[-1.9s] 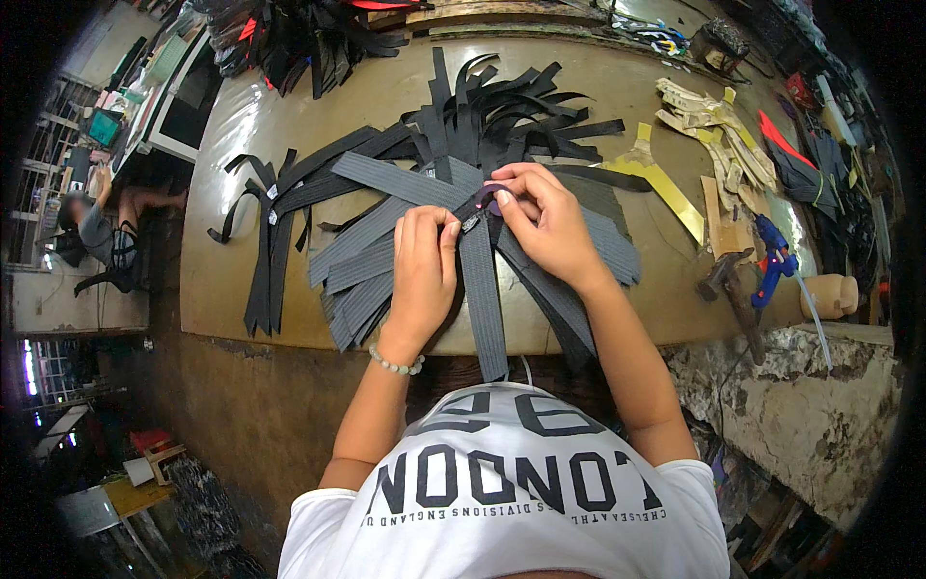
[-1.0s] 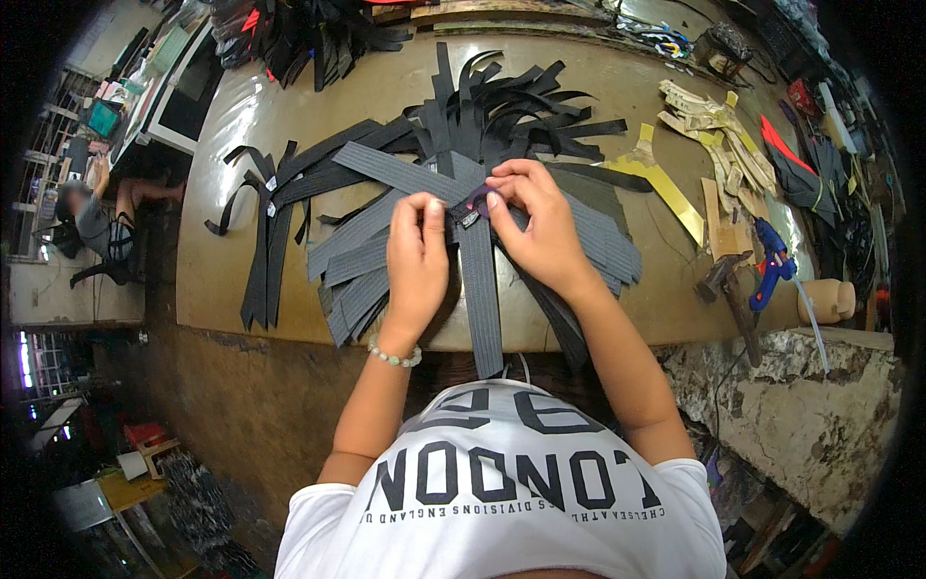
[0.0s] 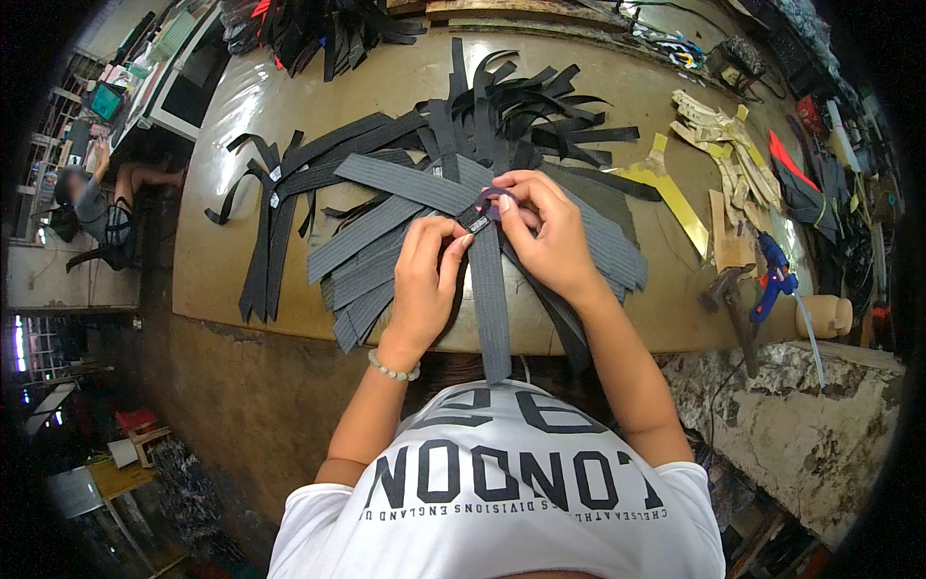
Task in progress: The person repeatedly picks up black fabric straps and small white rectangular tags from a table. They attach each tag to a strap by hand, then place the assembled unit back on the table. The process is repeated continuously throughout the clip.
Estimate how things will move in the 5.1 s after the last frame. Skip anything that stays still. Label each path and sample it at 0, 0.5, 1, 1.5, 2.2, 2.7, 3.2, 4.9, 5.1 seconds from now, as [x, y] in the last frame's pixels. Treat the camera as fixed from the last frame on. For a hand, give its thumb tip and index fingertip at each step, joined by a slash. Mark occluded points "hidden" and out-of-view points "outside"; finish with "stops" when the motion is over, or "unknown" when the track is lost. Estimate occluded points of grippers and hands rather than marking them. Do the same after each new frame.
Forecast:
purple thread snips: [493, 200] [502, 202] [492, 200] [470, 213] [556, 148] [528, 163] [527, 164] [512, 157] [505, 162]
grey and black Y-shaped strap: [479, 214] [483, 213] [478, 212] [472, 208] [444, 139] [478, 191] [492, 188] [276, 193] [276, 193]
grey and black Y-shaped strap: hidden hidden hidden hidden [495, 238] [495, 238] [495, 238] [468, 187] [475, 186]
left hand: [463, 240]/[457, 234] [465, 221]/[459, 212] [446, 221]/[441, 218] [436, 218]/[435, 220] [405, 184]/[420, 146] [472, 220]/[468, 201] [489, 202]/[474, 174] [480, 198]/[450, 160] [482, 173]/[455, 166]
right hand: [504, 201]/[501, 198] [510, 198]/[519, 207] [503, 203]/[506, 205] [486, 212]/[495, 209] [574, 151]/[553, 157] [548, 161]/[537, 169] [542, 162]/[534, 169] [512, 146]/[508, 155] [516, 162]/[508, 167]

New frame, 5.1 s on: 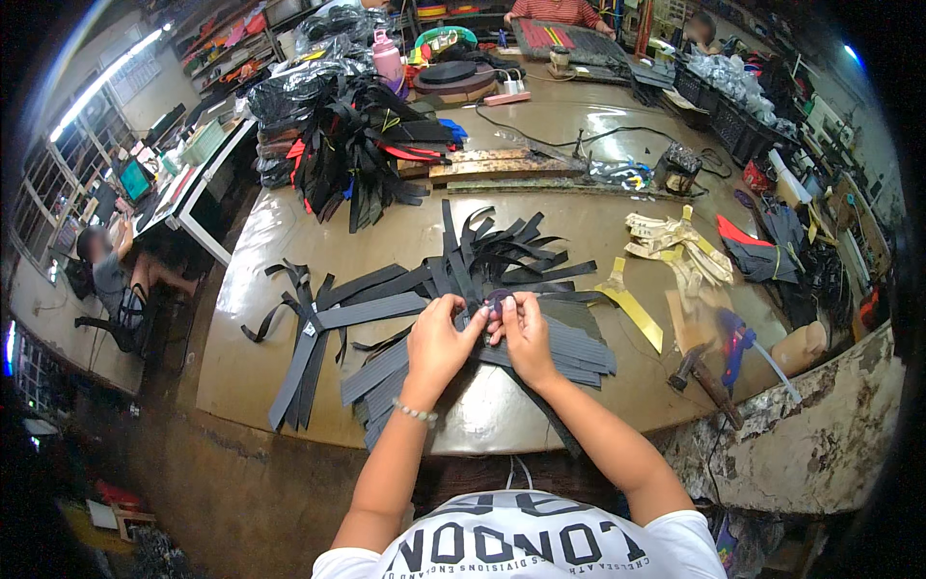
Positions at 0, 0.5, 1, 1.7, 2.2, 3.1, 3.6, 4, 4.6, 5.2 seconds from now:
purple thread snips: [496, 304] [485, 307] [477, 309] [613, 254] [478, 324] [488, 308] [484, 312] [487, 305] [462, 303] [507, 293]
grey and black Y-shaped strap: [475, 324] [471, 324] [466, 325] [460, 313] [471, 326] [458, 315] stops
left hand: [479, 314]/[458, 310] [456, 307]/[449, 314] [452, 302]/[444, 313] [456, 334]/[455, 323] [348, 323]/[347, 317] [443, 319]/[440, 305] [466, 332]/[460, 330] [485, 366]/[484, 359] [446, 314]/[439, 316] [422, 275]/[428, 257]
right hand: [504, 304]/[499, 308] [490, 306]/[492, 312] [481, 311]/[489, 313] [621, 254]/[606, 259] [486, 325]/[491, 323] [493, 305]/[490, 310] [491, 315]/[492, 314] [492, 302]/[496, 306] [468, 302]/[474, 310] [513, 290]/[505, 295]

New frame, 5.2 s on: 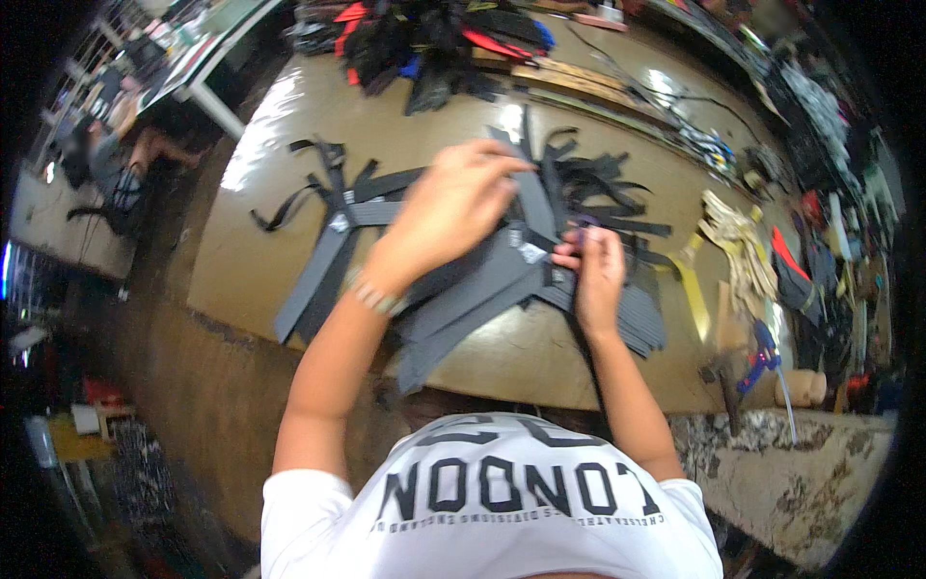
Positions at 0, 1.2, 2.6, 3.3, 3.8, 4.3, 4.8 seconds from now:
purple thread snips: [583, 232] [730, 368] [538, 225] [541, 229] [608, 202] [530, 233] [526, 239]
grey and black Y-shaped strap: [535, 243] [331, 212] stops
grey and black Y-shaped strap: [558, 281] [558, 281] [531, 238] [533, 241] [535, 236] [524, 248] [519, 246]
left hand: [508, 190]/[518, 170] [473, 242]/[463, 230] [519, 218]/[505, 224] [520, 257]/[518, 228] [512, 238]/[515, 225] [507, 243]/[498, 249] [502, 241]/[494, 244]
right hand: [592, 231]/[579, 233] [729, 368]/[729, 370] [540, 231]/[548, 236] [544, 227]/[548, 235] [624, 210]/[600, 210] [534, 237]/[539, 241] [530, 239]/[539, 243]

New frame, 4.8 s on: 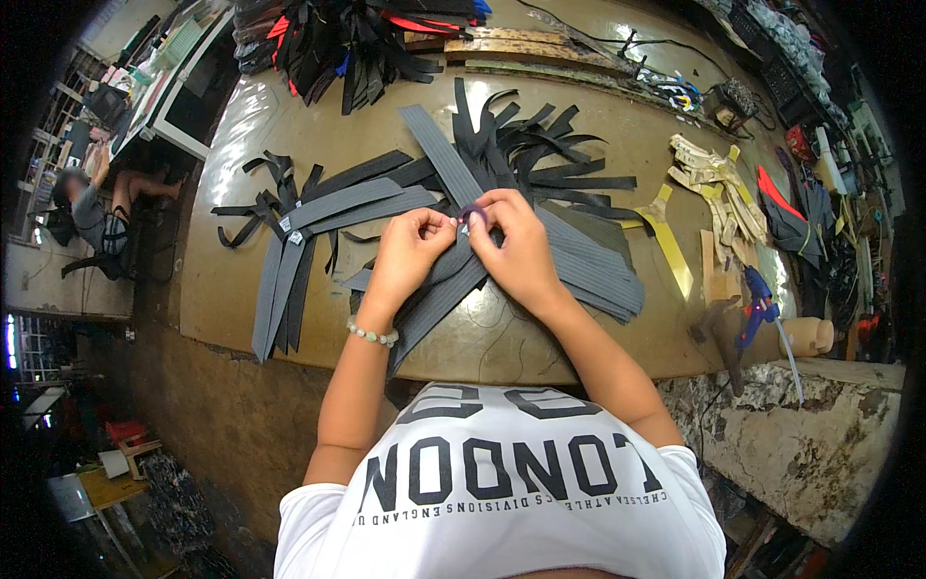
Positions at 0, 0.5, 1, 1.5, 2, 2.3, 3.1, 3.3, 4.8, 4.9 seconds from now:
purple thread snips: [472, 216] [547, 179] [581, 163] [547, 176] [510, 189] [496, 196] [493, 198] [490, 199] [479, 210] [479, 211]
grey and black Y-shaped strap: [464, 224] [474, 217] [255, 146] [271, 229] stops
grey and black Y-shaped strap: [507, 245] [507, 245] [507, 245] [507, 242] [491, 219] [486, 218] [485, 224] [481, 223] [467, 218] [467, 218]
left hand: [450, 222]/[444, 226] [471, 212]/[492, 182] [229, 160]/[231, 143] [504, 276]/[490, 234] [491, 215]/[463, 214] [459, 205]/[454, 213] [472, 211]/[457, 219] [468, 213]/[457, 222] [453, 215]/[447, 228] [452, 215]/[448, 227]
right hand: [475, 215]/[487, 217] [558, 176]/[546, 187] [595, 164]/[577, 175] [560, 178]/[546, 193] [518, 192]/[510, 201] [505, 201]/[510, 207] [497, 204]/[502, 206] [493, 206]/[500, 207] [483, 220]/[490, 214] [482, 220]/[492, 215]

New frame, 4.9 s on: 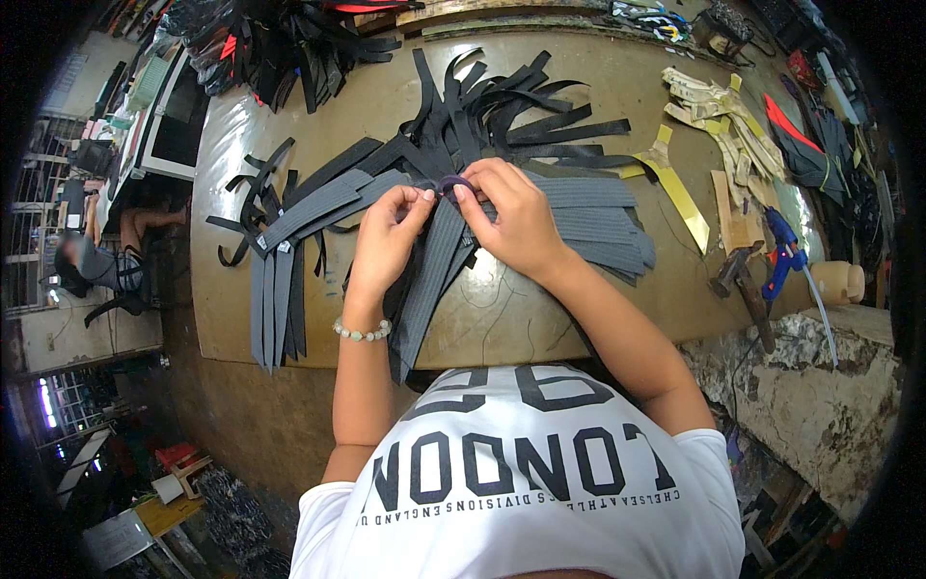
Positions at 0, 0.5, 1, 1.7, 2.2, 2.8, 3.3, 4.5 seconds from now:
purple thread snips: [456, 185] [478, 155] [744, 213] [440, 192] [437, 204] [525, 142] [499, 152] [478, 179]
grey and black Y-shaped strap: [446, 195] [462, 198] [459, 197] [439, 196] [438, 195] [446, 192] [240, 241] [250, 249]
grey and black Y-shaped strap: hidden hidden hidden hidden hidden hidden [446, 236] [468, 232]
left hand: [431, 194]/[431, 206] [459, 240]/[453, 243] [452, 238]/[438, 206] [429, 215]/[427, 218] [422, 217]/[420, 219] [436, 200]/[430, 170] [228, 236]/[213, 243] [447, 195]/[438, 192]
right hand: [460, 195]/[470, 187] [474, 158]/[477, 169] [742, 227]/[747, 212] [440, 194]/[452, 191] [441, 206]/[456, 203] [537, 139]/[526, 157] [510, 153]/[504, 170] [482, 182]/[490, 188]

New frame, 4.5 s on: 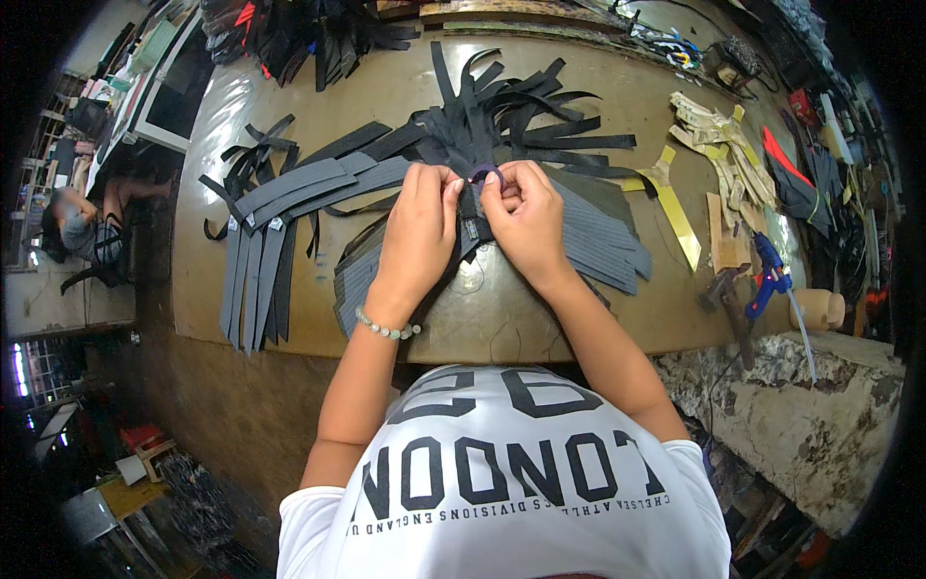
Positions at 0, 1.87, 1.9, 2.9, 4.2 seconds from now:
purple thread snips: [485, 175] [467, 182] [472, 176] [481, 160] [448, 192]
grey and black Y-shaped strap: [470, 226] [457, 204] [458, 203] [453, 196] [442, 198]
left hand: [454, 187]/[444, 183] [393, 168]/[388, 168] [374, 162]/[371, 165] [440, 201]/[437, 196] [426, 198]/[419, 210]
right hand: [489, 178]/[496, 186] [475, 180]/[487, 186] [479, 177]/[490, 185] [490, 159]/[484, 168] [456, 194]/[469, 188]

